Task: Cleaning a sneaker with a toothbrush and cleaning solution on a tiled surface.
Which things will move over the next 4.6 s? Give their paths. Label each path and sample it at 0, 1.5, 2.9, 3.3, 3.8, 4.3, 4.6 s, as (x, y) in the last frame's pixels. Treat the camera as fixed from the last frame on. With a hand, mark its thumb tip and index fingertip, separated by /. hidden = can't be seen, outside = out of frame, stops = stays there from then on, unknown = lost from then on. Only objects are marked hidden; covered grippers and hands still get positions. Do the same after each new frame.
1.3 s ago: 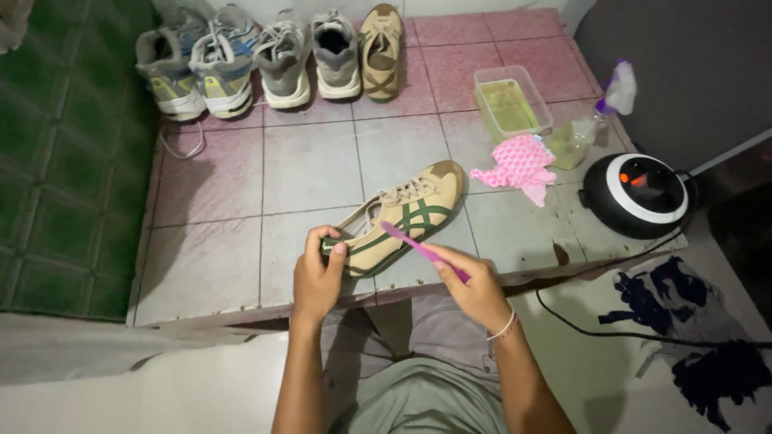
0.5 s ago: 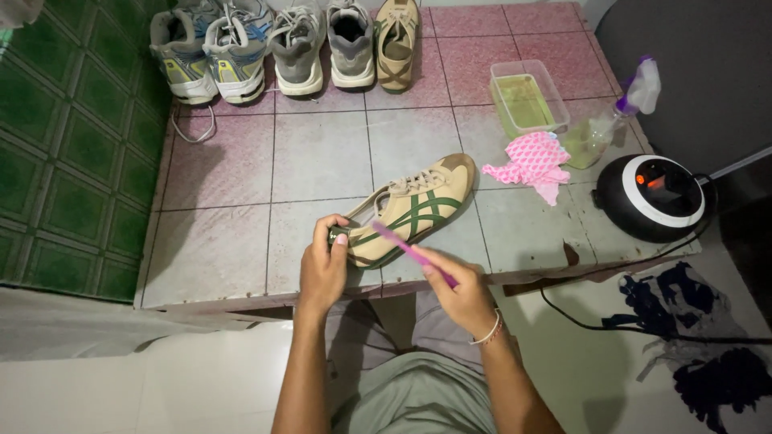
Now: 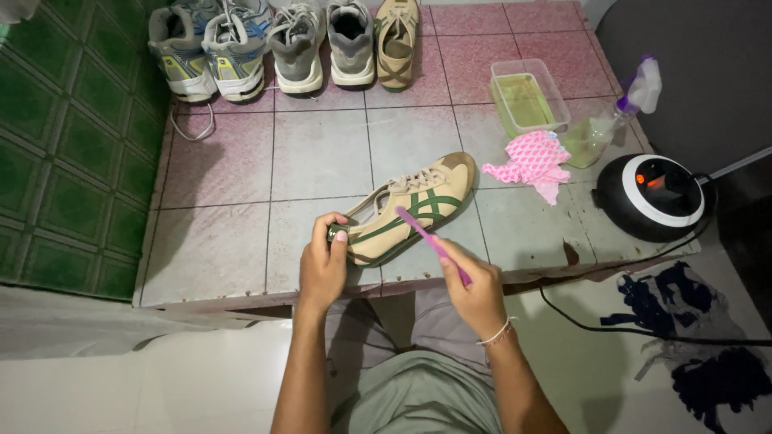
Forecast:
pink toothbrush: (433, 245) (427, 254) (412, 260) (411, 262) (510, 206) (538, 143) (498, 169)
left hand: (340, 236)/(345, 223) (330, 225)/(343, 227) (337, 231)/(345, 228) (338, 230)/(344, 229) (387, 247)/(344, 227) (389, 248)/(347, 231) (383, 243)/(346, 231)
right hand: (441, 264)/(431, 247) (432, 277)/(425, 258) (420, 283)/(413, 264) (426, 279)/(418, 260) (508, 234)/(513, 213) (536, 159)/(537, 138) (507, 195)/(502, 174)

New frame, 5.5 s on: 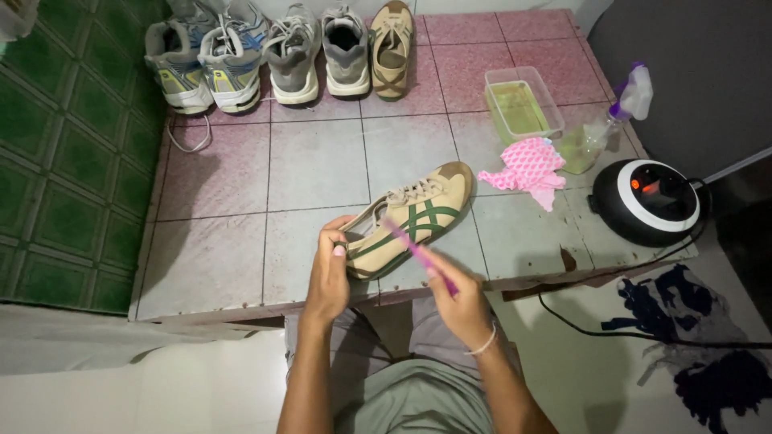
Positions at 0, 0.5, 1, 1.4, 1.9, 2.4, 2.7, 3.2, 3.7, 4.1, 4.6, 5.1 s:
beige sneaker with green stripes: (407, 222) (409, 222) (407, 221) (408, 227) (409, 226) (398, 219) (395, 218) (391, 211) (395, 217) (396, 216) (393, 213) (389, 213)
pink toothbrush: (420, 254) (450, 239) (468, 239) (477, 237) (494, 231) (542, 139) (537, 138) (466, 227) (460, 234) (464, 236) (448, 242) (443, 244)
left hand: (337, 245)/(346, 249) (349, 243)/(349, 248) (353, 242)/(350, 244) (363, 253)/(344, 251) (363, 255)/(347, 252) (338, 240)/(330, 241) (341, 241)/(330, 242) (334, 233)/(328, 234) (339, 235)/(334, 237) (340, 235)/(335, 237) (339, 232)/(334, 236) (331, 230)/(330, 235)
right hand: (429, 274)/(419, 257) (454, 262)/(445, 242) (475, 265)/(466, 244) (490, 250)/(480, 226) (504, 249)/(497, 225) (545, 162)/(541, 134) (541, 160)/(536, 134) (467, 252)/(461, 233) (474, 245)/(468, 229) (478, 246)/(470, 230) (458, 261)/(449, 243) (455, 262)/(445, 244)

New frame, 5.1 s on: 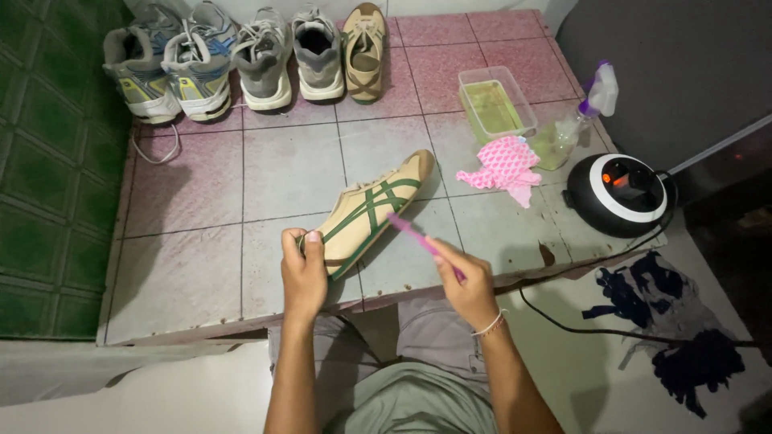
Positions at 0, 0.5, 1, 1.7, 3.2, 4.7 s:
beige sneaker with green stripes: (370, 216) (372, 215) (374, 220) (377, 222) (383, 221) (387, 224)
pink toothbrush: (426, 245) (427, 231) (464, 193) (502, 130) (396, 269) (394, 264)
left hand: (311, 236)/(311, 241) (315, 238)/(313, 243) (321, 241)/(314, 246) (324, 246)/(315, 253) (306, 250)/(321, 251) (317, 255)/(327, 254)
right hand: (438, 262)/(428, 245) (436, 256)/(427, 239) (471, 219)/(469, 203) (512, 143)/(502, 121) (404, 294)/(393, 271) (406, 283)/(394, 263)

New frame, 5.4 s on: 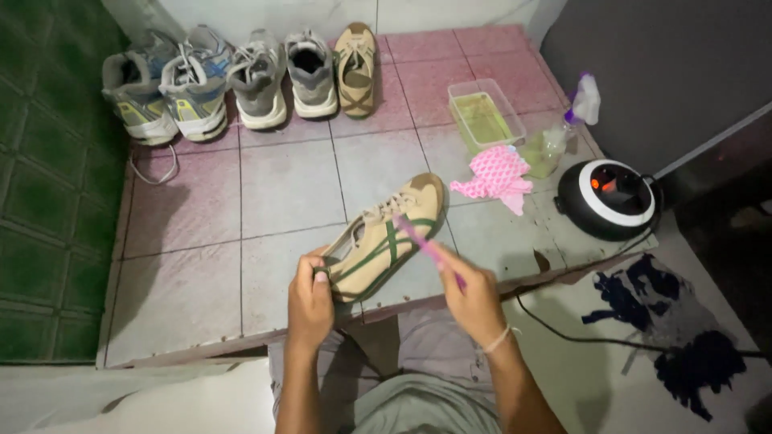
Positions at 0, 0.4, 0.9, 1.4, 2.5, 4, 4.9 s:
pink toothbrush: (431, 251) (445, 253) (446, 253) (443, 256) (469, 237) (472, 203) (438, 250)
left hand: (322, 271)/(327, 270) (326, 274)/(331, 275) (327, 275)/(332, 273) (327, 275)/(330, 277) (326, 276)/(331, 276) (310, 266)/(320, 268) (307, 264)/(318, 263)
right hand: (439, 272)/(428, 251) (460, 270)/(451, 249) (457, 274)/(446, 248) (459, 271)/(447, 247) (480, 254)/(471, 231) (477, 225)/(475, 201) (452, 258)/(442, 245)

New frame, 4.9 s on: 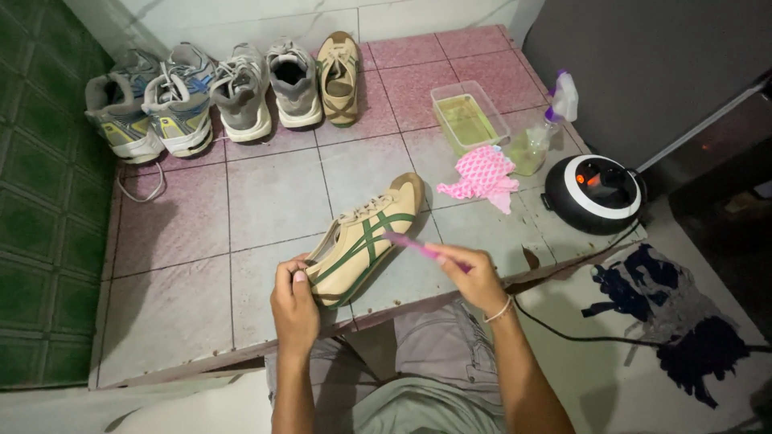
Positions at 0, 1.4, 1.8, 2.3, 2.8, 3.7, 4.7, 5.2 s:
beige sneaker with green stripes: (365, 241) (368, 246) (370, 247) (367, 242) (373, 244) (372, 251) (380, 270) (381, 277)
pink toothbrush: (426, 251) (436, 232) (453, 223) (484, 140) (430, 230) (412, 283) (376, 329) (397, 310)
left hand: (294, 273)/(306, 272) (315, 277)/(306, 275) (348, 294)/(307, 281) (329, 303)/(337, 297) (352, 311)/(359, 300) (359, 316)/(357, 301) (345, 324)/(297, 302) (350, 321)/(305, 300)
right hand: (440, 259)/(430, 246) (450, 242)/(442, 225) (468, 235)/(454, 221) (493, 161)/(489, 141) (442, 253)/(427, 233) (431, 285)/(412, 266) (404, 330)/(384, 309) (422, 313)/(401, 291)

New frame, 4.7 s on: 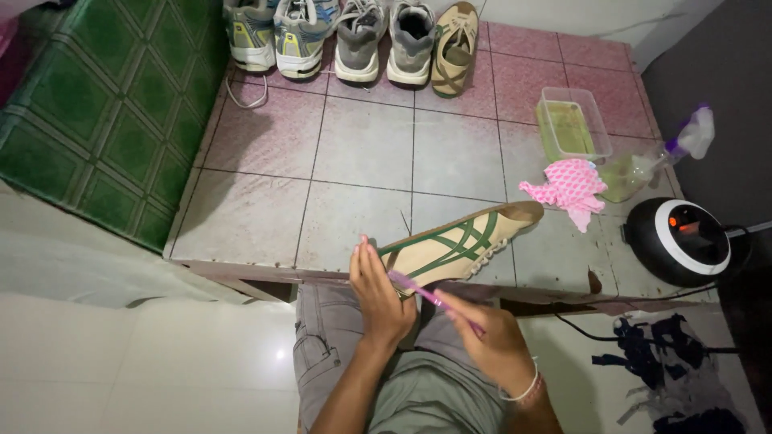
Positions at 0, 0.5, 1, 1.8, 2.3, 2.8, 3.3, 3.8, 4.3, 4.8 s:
pink toothbrush: (433, 299) (462, 288) (515, 279) (528, 277) (528, 271) (519, 264) (485, 281) (465, 283) (446, 288) (447, 287)
left hand: (407, 284)/(370, 248) (410, 283)/(375, 249) (406, 286)/(397, 268) (401, 289)/(402, 253) (404, 281)/(404, 248) (395, 277)/(400, 236) (404, 275)/(401, 241) (407, 283)/(397, 249) (413, 285)/(381, 249) (408, 284)/(379, 250)
right hand: (460, 309)/(447, 283) (486, 299)/(470, 271) (516, 305)/(520, 279) (526, 298)/(528, 274) (524, 292)/(530, 271) (523, 282)/(529, 260) (500, 291)/(494, 267) (477, 309)/(466, 279) (456, 310)/(450, 282) (459, 315)/(450, 286)

